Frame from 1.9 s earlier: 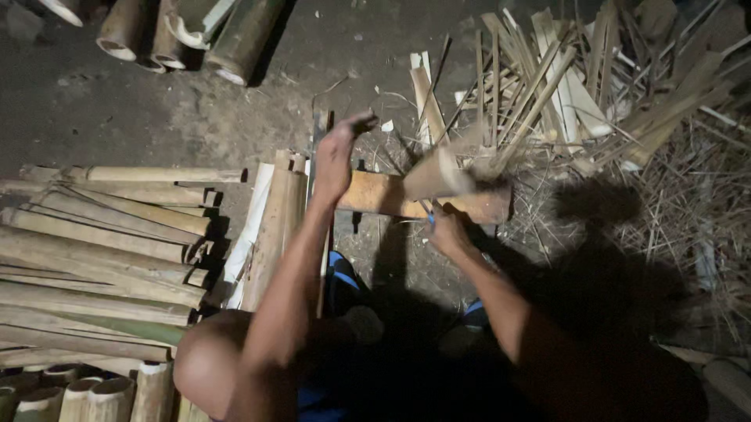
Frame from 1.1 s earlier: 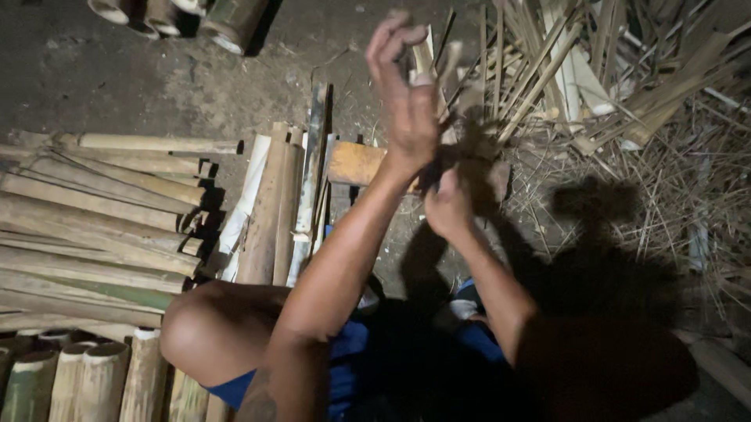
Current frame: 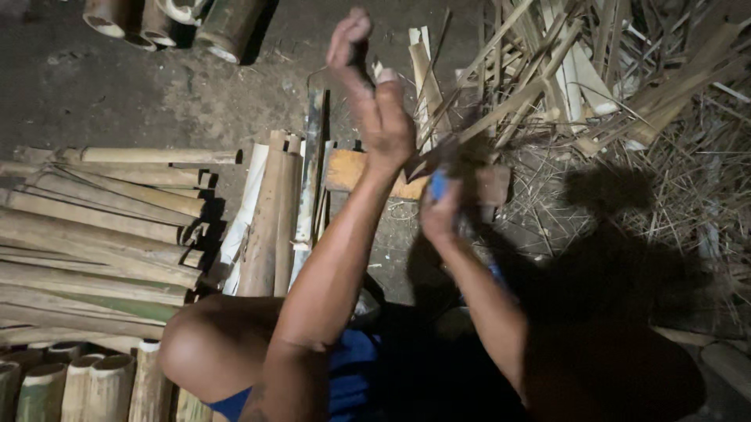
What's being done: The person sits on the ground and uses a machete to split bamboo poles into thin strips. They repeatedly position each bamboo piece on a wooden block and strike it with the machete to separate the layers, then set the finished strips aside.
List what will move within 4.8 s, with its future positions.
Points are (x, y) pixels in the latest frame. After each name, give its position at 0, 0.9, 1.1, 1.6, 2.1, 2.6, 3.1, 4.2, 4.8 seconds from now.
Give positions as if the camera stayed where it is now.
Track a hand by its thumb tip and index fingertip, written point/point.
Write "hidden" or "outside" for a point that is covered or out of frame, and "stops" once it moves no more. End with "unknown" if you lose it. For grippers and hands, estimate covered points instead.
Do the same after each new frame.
machete with blue handle: (452, 147) (480, 161) (444, 188) (409, 192) (416, 190) (421, 191) (392, 173) (414, 173) (420, 192)
split bamboo piece: (381, 111) (368, 145) (368, 150) (382, 181) (376, 179) (361, 171) (375, 167) (401, 248) (371, 140)
left hand: (386, 70)/(363, 25) (333, 77)/(318, 50) (336, 102)/(321, 74) (380, 171)/(374, 161) (355, 149)/(348, 141) (320, 141)/(313, 122) (363, 143)/(346, 140) (395, 196)/(414, 200) (381, 130)/(377, 117)
right hand: (430, 183)/(435, 178) (476, 228)/(485, 213) (449, 240)/(461, 222) (424, 246)/(423, 244) (429, 221)/(432, 221) (426, 215)/(434, 217) (402, 225)/(402, 236) (427, 225)/(426, 243) (428, 235)/(427, 237)

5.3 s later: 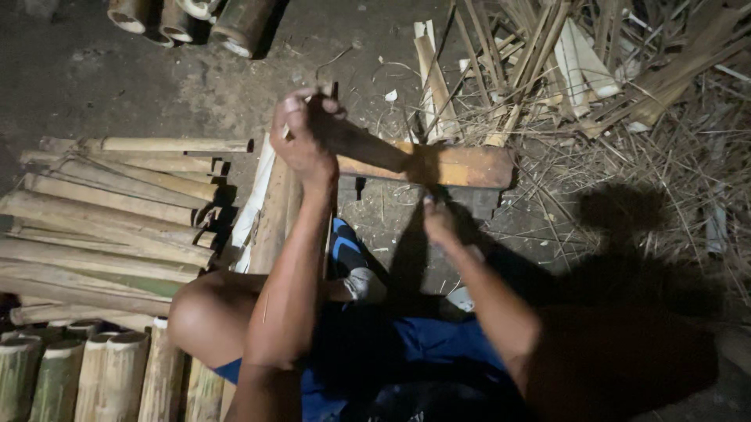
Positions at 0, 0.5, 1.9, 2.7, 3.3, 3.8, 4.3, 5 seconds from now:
machete with blue handle: (419, 164) (418, 168) (418, 169) (227, 233) (289, 203) (293, 191) (369, 95) (521, 115)
split bamboo piece: (352, 143) (354, 141) (306, 129) (81, 279) (112, 324) stops
split bamboo piece: (270, 213) (270, 213) (270, 213) (270, 213) (270, 213) (270, 216) (273, 92) (485, 167)
left hand: (291, 101)/(313, 90) (313, 96)/(341, 95) (344, 129)/(307, 114) (121, 278)/(85, 315) (286, 235)/(278, 232) (276, 233)/(264, 231) (332, 145)/(303, 122) (486, 194)/(480, 129)
right hand: (423, 195)/(430, 197) (427, 207)/(426, 219) (423, 201)/(424, 223) (285, 253)/(299, 264) (331, 243)/(341, 251) (335, 238)/(343, 242) (401, 193)/(401, 174) (528, 229)/(532, 193)

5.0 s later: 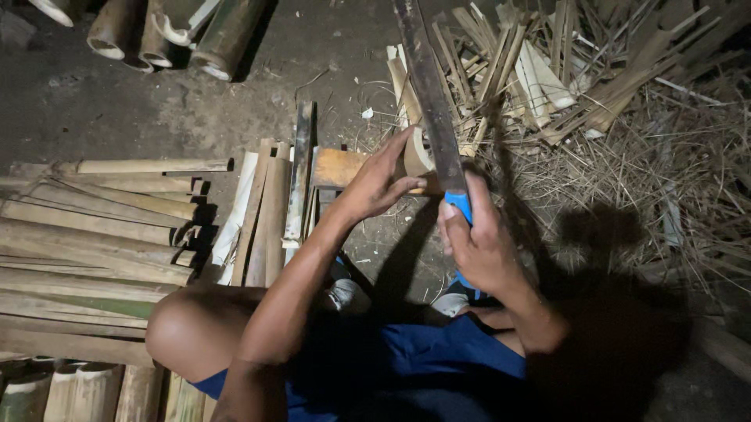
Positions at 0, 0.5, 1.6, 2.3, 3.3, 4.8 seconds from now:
machete with blue handle: (434, 105) (437, 104) (413, 89) (402, 158) (384, 157) (388, 164)
split bamboo piece: (417, 158) (420, 158) (409, 130) (407, 144) (338, 124) (346, 101)
left hand: (423, 184)/(412, 125) (429, 186)/(423, 128) (355, 20)/outside (367, 91)/(345, 119) (311, 88)/(318, 82) (328, 56)/(322, 31)
right hand: (450, 208)/(452, 176) (452, 208)/(459, 172) (460, 162)/(472, 146) (419, 178)/(425, 163) (394, 211)/(395, 197) (403, 188)/(406, 173)

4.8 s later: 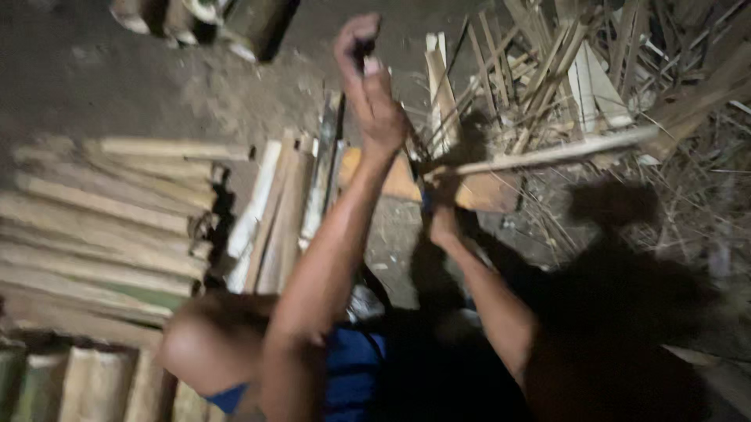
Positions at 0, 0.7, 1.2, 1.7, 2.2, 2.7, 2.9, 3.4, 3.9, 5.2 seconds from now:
machete with blue handle: (414, 162) (425, 181) (438, 183) (416, 165) (393, 156) (431, 185) (412, 173) (435, 195) (425, 182) (403, 184)
split bamboo piece: (390, 111) (389, 137) (419, 211) (424, 215) (421, 201) (395, 202) (416, 205) (417, 199) (414, 200) (398, 200)
left hand: (376, 55)/(372, 22) (339, 65)/(334, 33) (386, 129)/(375, 120) (401, 152)/(391, 145) (371, 135)/(367, 127) (335, 145)/(315, 109) (380, 138)/(352, 133) (381, 131)/(360, 131) (385, 152)/(366, 142) (337, 123)/(351, 120)
right hand: (429, 190)/(433, 173) (443, 232)/(452, 216) (455, 245)/(462, 231) (440, 237)/(451, 219) (413, 235)/(420, 224) (434, 221)/(446, 217) (422, 227)/(436, 210) (432, 224)/(445, 214) (434, 231)/(439, 224) (417, 230)/(425, 215)

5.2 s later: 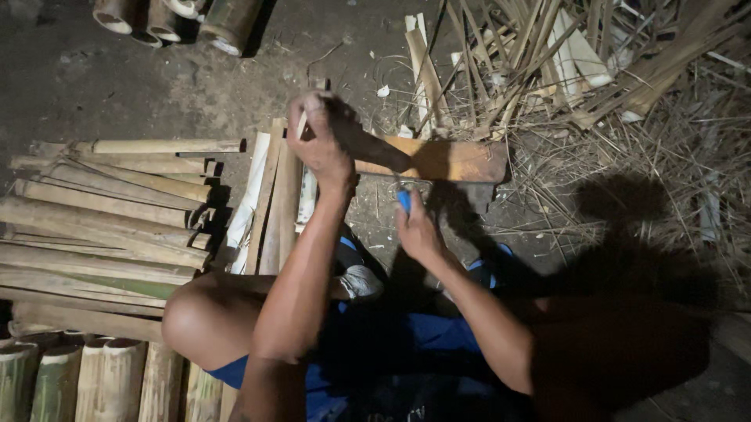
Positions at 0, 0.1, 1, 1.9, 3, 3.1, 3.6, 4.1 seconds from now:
machete with blue handle: (391, 168) (418, 170) (397, 154) (418, 162) (213, 221) (226, 212) (308, 169) (334, 152)
split bamboo piece: (358, 143) (352, 142) (359, 125) (330, 119) (62, 284) (70, 276) (92, 334) (92, 334)
split bamboo piece: (283, 205) (283, 205) (283, 205) (283, 205) (283, 205) (283, 205) (278, 216) (293, 167)
left hand: (311, 97)/(325, 96) (304, 100)/(320, 100) (364, 105)/(331, 89) (328, 100)/(285, 110) (145, 268)/(107, 301) (153, 257)/(113, 280) (317, 207)/(315, 206) (309, 202)/(303, 201)
right hand: (407, 210)/(414, 196) (416, 202)/(423, 196) (409, 210)/(426, 193) (427, 203)/(437, 189) (270, 244)/(281, 238) (279, 237)/(290, 232) (345, 213)/(354, 213) (364, 206)/(372, 207)

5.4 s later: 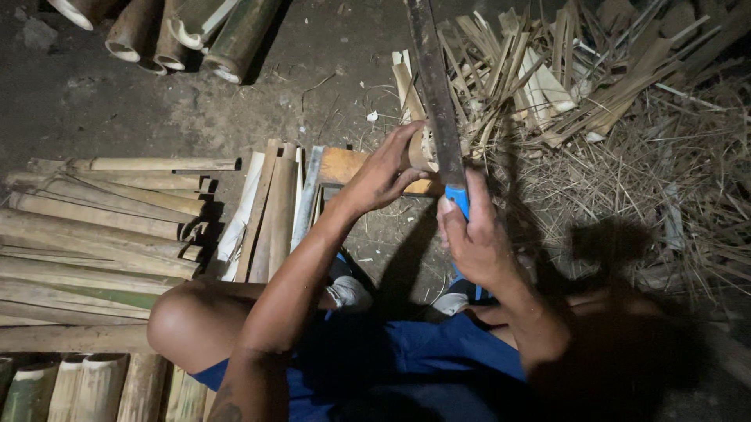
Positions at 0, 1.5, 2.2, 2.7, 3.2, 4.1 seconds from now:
machete with blue handle: (439, 100) (453, 70) (412, 169) (409, 166) (398, 158) (404, 113)
split bamboo piece: (419, 150) (417, 108) (421, 155) (430, 126) (348, 74) (343, 75)
left hand: (426, 174)/(421, 121) outside (361, 110)/(347, 130) (362, 77)/(367, 50) (355, 67)/(364, 65) (323, 57)/(337, 55)
right hand: (447, 204)/(449, 176) (476, 158)/(486, 131) (438, 198)/(437, 183) (420, 198)/(426, 182) (403, 205)/(407, 206) (414, 167)/(414, 158)

